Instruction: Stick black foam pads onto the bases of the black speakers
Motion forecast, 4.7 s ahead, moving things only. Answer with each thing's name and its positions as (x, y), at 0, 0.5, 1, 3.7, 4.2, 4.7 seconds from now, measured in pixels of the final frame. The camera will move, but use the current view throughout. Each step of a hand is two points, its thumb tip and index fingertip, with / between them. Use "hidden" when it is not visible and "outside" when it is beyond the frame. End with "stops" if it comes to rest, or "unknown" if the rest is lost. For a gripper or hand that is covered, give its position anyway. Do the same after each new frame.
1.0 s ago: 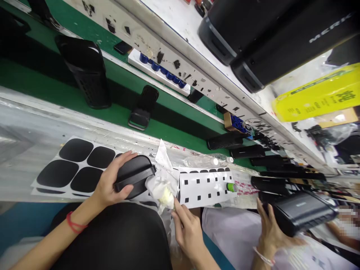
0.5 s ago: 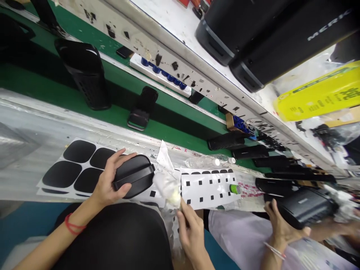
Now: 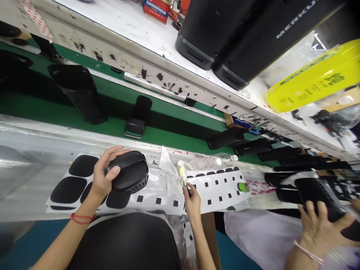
black speaker with handle: (129, 171) (136, 189) (133, 191) (159, 111) stops
black speaker with handle: (138, 117) (138, 117) (138, 117) (119, 116) (123, 141) (130, 176)
left hand: (120, 164)/(122, 148) (117, 189)/(126, 161) (126, 181)/(135, 174) (133, 128)/(127, 130) (115, 141)/(104, 147) unknown
right hand: (185, 185)/(185, 183) (166, 165)/(150, 165) (147, 176)/(146, 176) (154, 167)/(156, 161) (136, 180)/(149, 151) (135, 198)/(143, 147)

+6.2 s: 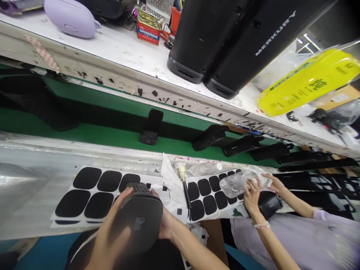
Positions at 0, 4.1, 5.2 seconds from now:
black speaker with handle: (137, 219) (151, 206) (123, 216)

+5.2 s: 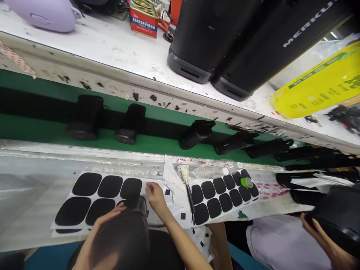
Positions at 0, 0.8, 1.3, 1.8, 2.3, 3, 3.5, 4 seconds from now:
black speaker with handle: (123, 236) (94, 255) outside (57, 269) outside outside outside (112, 265)
black foam pad with square cutout: (131, 188) (131, 188) (131, 188) (131, 188) (132, 188) (135, 195) (143, 163) (147, 200)
right hand: (143, 182)/(142, 184) (131, 184)/(137, 180) (125, 187)/(131, 179) (132, 191)/(136, 185) (134, 189)/(137, 185) (137, 187)/(137, 188) (147, 165)/(142, 168) (156, 201)/(148, 198)

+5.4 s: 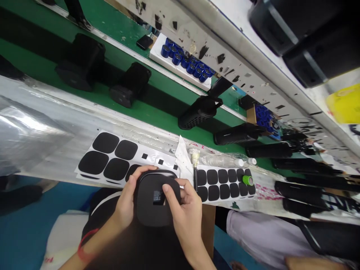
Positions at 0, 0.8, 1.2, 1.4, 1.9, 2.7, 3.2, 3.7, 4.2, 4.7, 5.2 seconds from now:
left hand: (134, 172)/(154, 170) (137, 189)/(153, 170) (135, 186)/(153, 170) (137, 188)/(153, 170) (141, 189)/(153, 170) (144, 203)/(151, 169) (143, 179)/(151, 170) (142, 184)/(151, 170) (143, 178)/(151, 171) (143, 178)/(152, 170) (153, 219)/(151, 170)

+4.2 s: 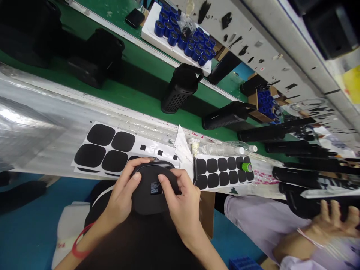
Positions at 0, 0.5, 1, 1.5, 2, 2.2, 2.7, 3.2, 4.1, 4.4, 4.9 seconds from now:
left hand: (139, 170)/(148, 163) (139, 171)/(149, 162) (152, 211)/(148, 161) (147, 201)/(149, 162) (148, 192)/(149, 162) (150, 196)/(151, 161) (152, 202)/(148, 161) (150, 203)/(149, 159) (151, 190)/(150, 160) (150, 189)/(148, 158) (153, 162)/(152, 156)
right hand: (162, 176)/(164, 178) (164, 176)/(164, 178) (165, 177)/(166, 177) (161, 194)/(165, 178) (158, 199)/(164, 175) (158, 198)/(163, 175) (157, 198)/(162, 174) (158, 195)/(164, 172) (162, 196)/(164, 173) (164, 189)/(190, 152) (170, 165)/(167, 160)

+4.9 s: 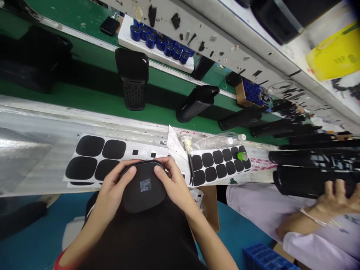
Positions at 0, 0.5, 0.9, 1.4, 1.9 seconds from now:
black speaker with handle: (143, 186) (143, 186) (143, 188) (143, 191) (144, 199)
black foam pad with square cutout: (145, 186) (144, 186) (143, 188) (144, 191) (144, 199)
left hand: (137, 166)/(139, 161) (137, 163)/(140, 157) (143, 163)/(143, 163) (142, 162)/(145, 165) (147, 172)/(145, 170)
right hand: (154, 166)/(154, 162) (154, 208)/(158, 157) (155, 174)/(154, 163) (159, 167)/(146, 164) (153, 175)/(146, 168)

